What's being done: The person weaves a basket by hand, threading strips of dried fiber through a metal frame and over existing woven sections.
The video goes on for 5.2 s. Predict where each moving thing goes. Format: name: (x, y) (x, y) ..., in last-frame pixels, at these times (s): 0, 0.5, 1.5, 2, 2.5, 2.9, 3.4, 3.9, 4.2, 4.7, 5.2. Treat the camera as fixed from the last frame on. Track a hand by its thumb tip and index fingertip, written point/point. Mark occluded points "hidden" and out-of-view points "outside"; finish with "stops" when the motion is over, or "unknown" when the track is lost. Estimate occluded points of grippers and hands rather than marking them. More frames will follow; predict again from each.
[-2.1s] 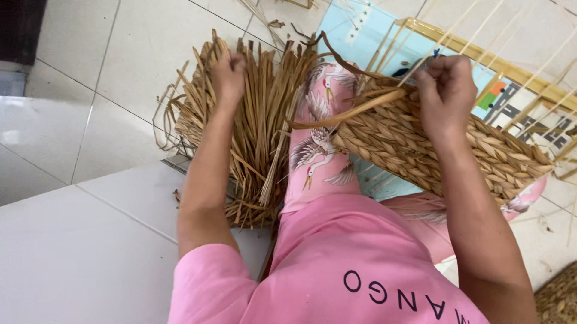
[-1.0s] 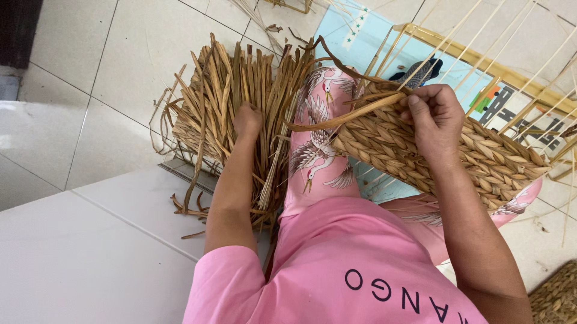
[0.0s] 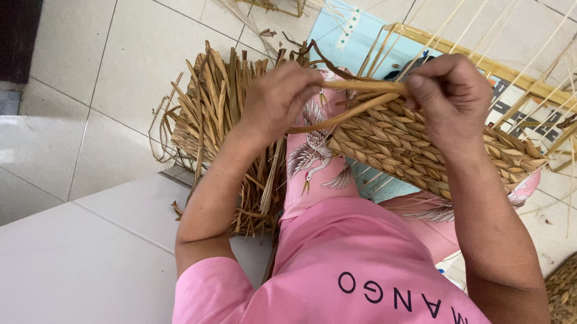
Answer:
partly woven basket on a gold metal frame: (437, 140) (451, 138) (457, 139) (457, 136) (455, 132) (453, 129) (453, 131) (447, 134) (448, 131) (450, 132) (455, 131)
long tan dried fiber strip: (352, 86) (315, 89) (316, 84) (307, 84) (303, 69) (303, 84) (303, 87) (291, 90) (289, 89) (296, 90) (296, 90)
left hand: (318, 84)/(317, 80) (386, 89)/(387, 83) (374, 112)/(371, 93) (361, 79)/(367, 76) (377, 76)/(381, 65) (379, 75)/(374, 59) (364, 71)/(365, 59) (365, 68)/(373, 65) (363, 57)/(369, 63) (352, 57)/(355, 43) (241, 50)/(253, 48)
right hand: (412, 77)/(421, 74) (423, 75)/(425, 72) (401, 77)/(402, 83) (406, 77)/(413, 75) (388, 85)/(396, 84) (385, 91)/(393, 89) (388, 70)/(401, 64) (372, 82)/(374, 83) (376, 78)/(379, 68) (491, 21)/outside (387, 76)/(390, 61)

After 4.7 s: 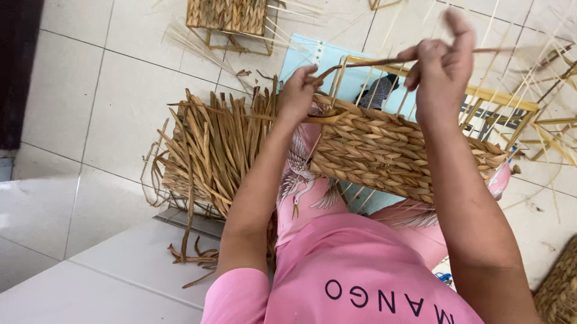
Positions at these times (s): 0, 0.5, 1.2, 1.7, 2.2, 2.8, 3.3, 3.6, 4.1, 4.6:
long tan dried fiber strip: (263, 117) (263, 117) (258, 119) (258, 135) (262, 132) (305, 159) (299, 149) (296, 155) (285, 150) (278, 162)
left hand: (314, 82)/(315, 70) (213, 87)/(225, 83) (320, 105)/(320, 95) (322, 100)/(321, 101) (320, 141)/(314, 131) (325, 104)/(321, 93) (323, 84)/(322, 81) (323, 82)/(335, 86) (329, 86)/(341, 91) (327, 111)/(330, 99)
right hand: (422, 42)/(447, 16) (343, 98)/(343, 84) (319, 96)/(321, 93) (313, 87)/(311, 82) (356, 121)/(350, 114) (359, 123)/(355, 118) (350, 133)/(346, 126) (357, 102)/(344, 84) (343, 97)/(340, 88) (376, 166)/(373, 149)

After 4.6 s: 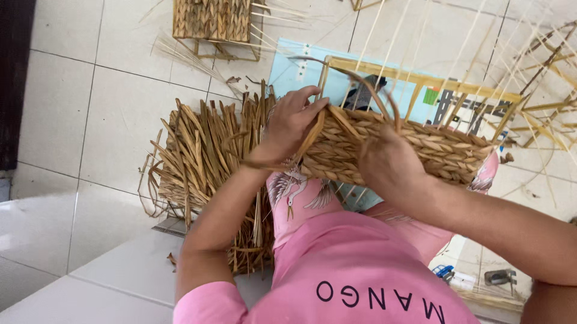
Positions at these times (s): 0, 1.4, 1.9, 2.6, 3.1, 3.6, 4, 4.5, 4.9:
partly woven basket on a gold metal frame: (398, 135) (413, 142) (411, 144) (411, 145) (411, 145) (411, 145) (408, 140) (410, 142) (408, 147)
long tan dried fiber strip: (275, 165) (403, 193) (406, 195) (456, 89) (448, 98) (485, 95) (476, 129) (452, 143) (451, 152)
left hand: (322, 111)/(324, 99) (352, 105)/(347, 102) (358, 106)/(361, 102) (359, 108)/(358, 107) (363, 105)/(356, 103) (362, 103)/(363, 98) (359, 109)/(361, 104) (368, 109)/(374, 103) (371, 112)/(373, 104)
right hand: (374, 163)/(371, 147) (402, 104)/(402, 85) (407, 157)/(426, 140) (399, 131)/(398, 125) (388, 171)/(384, 159) (414, 111)/(392, 119) (409, 110)/(427, 87) (384, 149)/(375, 127) (380, 112)/(381, 83)

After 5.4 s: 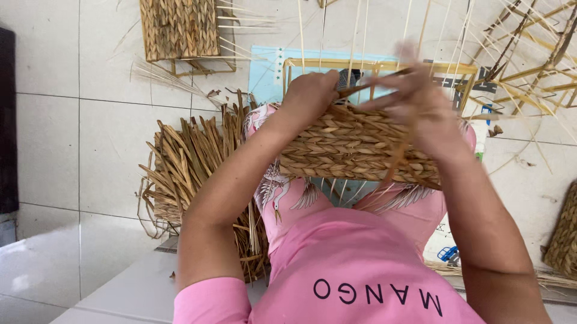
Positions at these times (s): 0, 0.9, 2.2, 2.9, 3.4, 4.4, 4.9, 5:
long tan dried fiber strip: (406, 140) hidden hidden (407, 126) (399, 133) (386, 147) (396, 149) (386, 144)
left hand: (333, 91)/(331, 86) (343, 93)/(344, 90) (347, 97)/(345, 98) (355, 89)/(358, 80) (358, 97)/(362, 95) (355, 93)/(352, 87) (346, 102)/(353, 98) (351, 97)/(356, 94)
right hand: (402, 100)/(410, 52) (364, 128)/(377, 112) (409, 86)/(448, 48) (435, 138)/(440, 130) (392, 143)/(397, 131) (366, 117)/(363, 97) (407, 102)/(411, 88) (388, 106)/(391, 99)

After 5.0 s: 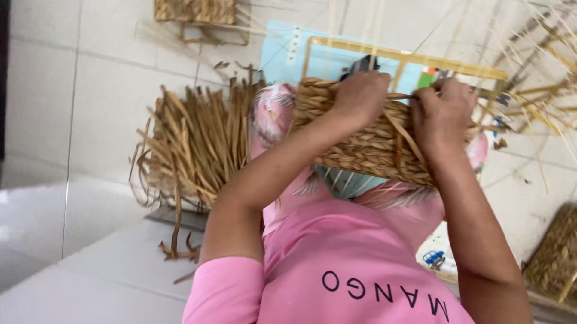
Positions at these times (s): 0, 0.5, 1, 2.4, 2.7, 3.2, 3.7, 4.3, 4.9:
partly woven basket on a gold metal frame: (388, 120) (380, 117) (362, 115) (383, 116) (389, 119) (390, 127) stops
long tan dried fiber strip: (408, 142) (406, 149) (406, 149) (406, 149) (406, 149) (406, 149) (428, 120) (458, 80) hidden
thick olive-brown dried fiber strip: hidden hidden (201, 130) (459, 118) (465, 133) (453, 124) (449, 123) (450, 136) (456, 138)
left hand: (375, 90)/(382, 87) (279, 80)/(274, 64) (209, 149)/(205, 145) (366, 103)/(365, 102) (389, 93)/(385, 92) (370, 117)/(374, 113) (382, 98)/(383, 87) (389, 96)/(390, 89) (383, 94)/(385, 96)
right hand: (415, 104)/(419, 96) (455, 128)/(467, 126) (414, 126)/(426, 116) (489, 154)/(521, 125) (407, 116)/(410, 107) (378, 109)/(378, 97) (390, 139)/(400, 130) (402, 97)/(401, 92) (399, 90)/(399, 74)

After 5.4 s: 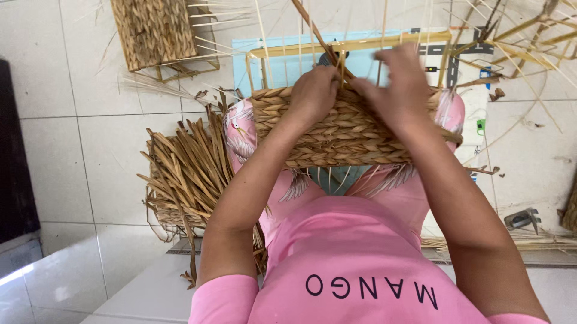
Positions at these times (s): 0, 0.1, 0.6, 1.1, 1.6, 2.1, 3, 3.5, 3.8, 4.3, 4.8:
partly woven basket on a gold metal frame: (347, 112) (345, 111) (346, 111) (341, 115) (341, 113) (343, 118) (339, 114) stops
thick olive-brown dried fiber strip: (419, 124) (423, 123) (428, 125) (424, 128) (411, 119) (433, 41) (407, 63) (431, 69) (440, 61) (452, 58) (451, 58)
left hand: (335, 83)/(337, 84) (333, 83)/(337, 81) (333, 84)/(333, 76) (341, 83)/(346, 82) (344, 80)/(347, 82) (356, 91)/(354, 83) (353, 88)/(353, 88) (352, 79)/(359, 73) (354, 90)/(368, 82) (364, 89)/(363, 83) (367, 93)/(366, 87)
right hand: (361, 77)/(377, 61) (353, 83)/(365, 74) (381, 81)/(391, 81) (394, 79)/(405, 85) (378, 138)/(394, 120) (374, 95)/(374, 93) (403, 88)/(419, 55) (388, 99)/(396, 90) (386, 104)/(388, 90) (388, 92)/(386, 83) (382, 86)/(375, 82)

